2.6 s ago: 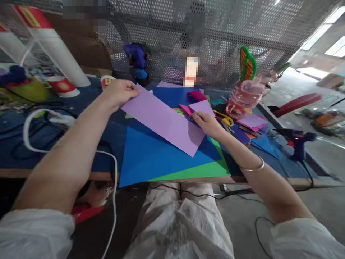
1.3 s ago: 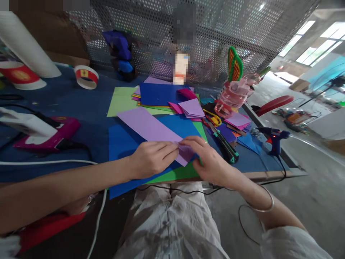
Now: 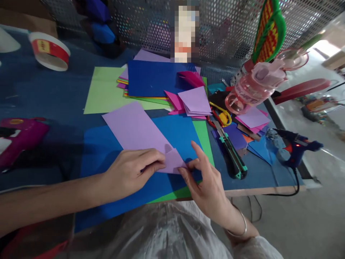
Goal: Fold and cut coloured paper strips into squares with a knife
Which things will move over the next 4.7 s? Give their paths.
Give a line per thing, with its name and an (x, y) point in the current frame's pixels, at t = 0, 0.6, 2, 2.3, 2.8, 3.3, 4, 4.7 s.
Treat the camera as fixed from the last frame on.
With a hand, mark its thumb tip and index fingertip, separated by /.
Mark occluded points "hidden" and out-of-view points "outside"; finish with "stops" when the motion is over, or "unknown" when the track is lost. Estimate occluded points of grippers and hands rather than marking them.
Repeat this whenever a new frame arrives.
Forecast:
long lilac paper strip: (141, 137) (142, 133) (145, 130) (145, 129) (146, 130) (147, 130) (149, 132) (144, 135)
left hand: (162, 160)/(163, 165) (159, 172)/(173, 168) (156, 174)/(180, 167) (156, 173)/(182, 166) (157, 171)/(184, 164) (157, 172)/(184, 164) (158, 172)/(184, 166) (164, 193)/(182, 167)
right hand: (184, 168)/(192, 140) (188, 163)/(187, 137) (188, 168)/(192, 151) (192, 170)/(196, 175) (189, 168)/(195, 175) (189, 168)/(196, 177) (203, 170)/(197, 166) (179, 185)/(170, 176)

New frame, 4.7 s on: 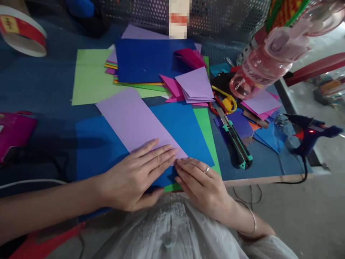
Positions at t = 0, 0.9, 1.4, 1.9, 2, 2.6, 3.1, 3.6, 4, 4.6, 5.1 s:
long lilac paper strip: (137, 126) (138, 131) (137, 133) (138, 131) (138, 131) (138, 131) (136, 131) (135, 136) (135, 138) (146, 137) (146, 137)
left hand: (163, 185)/(182, 159) (136, 210)/(147, 166) (175, 219)/(175, 178) (158, 208)/(152, 173) (157, 207)/(151, 174) (155, 207)/(151, 176) (153, 206)/(146, 181) (153, 186)/(148, 177) (148, 169)/(147, 168) unknown
right hand: (179, 177)/(169, 168) (179, 176)/(174, 167) (180, 177)/(174, 169) (180, 177)/(174, 168) (182, 177)/(175, 168) (156, 190)/(156, 167) (183, 180)/(178, 163) (186, 171)/(188, 169) (170, 84)/(182, 104) (92, 164)/(127, 172) (155, 58)/(161, 75)

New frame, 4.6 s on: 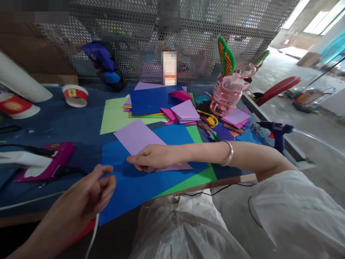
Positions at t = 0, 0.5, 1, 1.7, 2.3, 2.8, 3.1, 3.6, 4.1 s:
long lilac paper strip: (146, 141) (146, 141) (146, 141) (148, 145) (149, 140) (152, 141) (152, 142) (149, 145) (141, 145)
right hand: (121, 165)/(143, 169) (157, 100)/(162, 108) (187, 151)/(191, 155) (171, 181)/(166, 170) (172, 178)/(174, 174) (189, 177)/(188, 170) (192, 177)/(189, 171) (190, 178)/(188, 170) (196, 171)/(193, 167)

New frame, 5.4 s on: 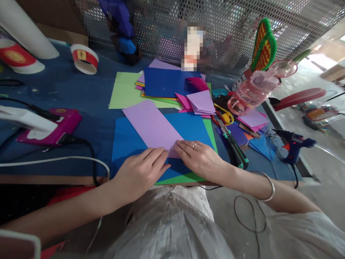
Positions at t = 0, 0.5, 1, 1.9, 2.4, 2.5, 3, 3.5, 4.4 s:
long lilac paper strip: (155, 129) (154, 128) (155, 132) (186, 109) (235, 152) (238, 171) (192, 198) (196, 200) (179, 114)
left hand: (169, 162)/(167, 155) (164, 156)/(168, 153) (154, 153)/(159, 153) (154, 144)/(155, 127) (174, 142)/(179, 136) (177, 140)/(180, 136) (164, 164)/(177, 155) (165, 158)/(172, 158) (171, 139)/(166, 144)
right hand: (179, 158)/(174, 147) (181, 154)/(174, 149) (191, 137)/(184, 129) (180, 143)/(182, 137) unknown

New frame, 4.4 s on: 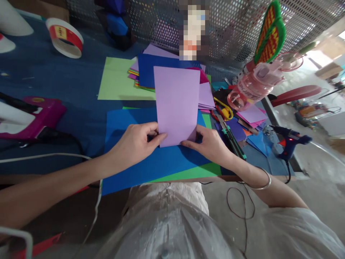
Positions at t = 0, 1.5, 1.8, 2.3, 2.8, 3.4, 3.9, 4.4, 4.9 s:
long lilac paper strip: (177, 108) (207, 90) (212, 91) (224, 90) (218, 87) (234, 81) (230, 82) (192, 75) (192, 78)
left hand: (168, 135)/(162, 140) (173, 134)/(194, 138) (175, 138)/(187, 141) (174, 124)/(175, 119) (170, 122)/(174, 123) (171, 127)/(177, 133) (172, 128)/(165, 135) (170, 122)/(158, 125) (175, 123)/(160, 125)
right hand: (180, 142)/(193, 140) (194, 133)/(187, 129) (190, 129)/(191, 134) (192, 128)/(194, 138) (191, 129)/(195, 139) (188, 132)/(191, 140) (188, 134)/(193, 142) (203, 123)/(203, 112) (199, 120)/(205, 117)

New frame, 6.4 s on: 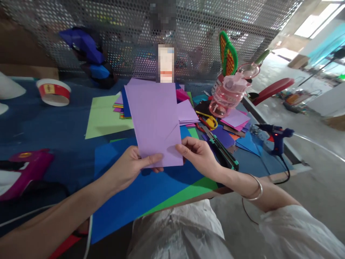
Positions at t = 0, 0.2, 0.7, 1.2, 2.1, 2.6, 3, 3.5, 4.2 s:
long lilac paper strip: (156, 126) (157, 125) (155, 142) (158, 150) stops
left hand: (167, 158)/(162, 162) (168, 159)/(163, 162) (151, 145)/(142, 125) (167, 175)/(169, 177) (167, 187)/(169, 176) (165, 189)/(171, 176) (165, 189)/(171, 176) (166, 189)/(170, 176) (167, 181)/(168, 175)
right hand: (175, 145)/(180, 153) (174, 148)/(182, 156) (176, 154)/(182, 159) (177, 156)/(183, 161) (173, 193)/(169, 190) (191, 182)/(182, 176) (192, 183)/(179, 174) (184, 182)/(174, 173) (180, 181)/(172, 175)

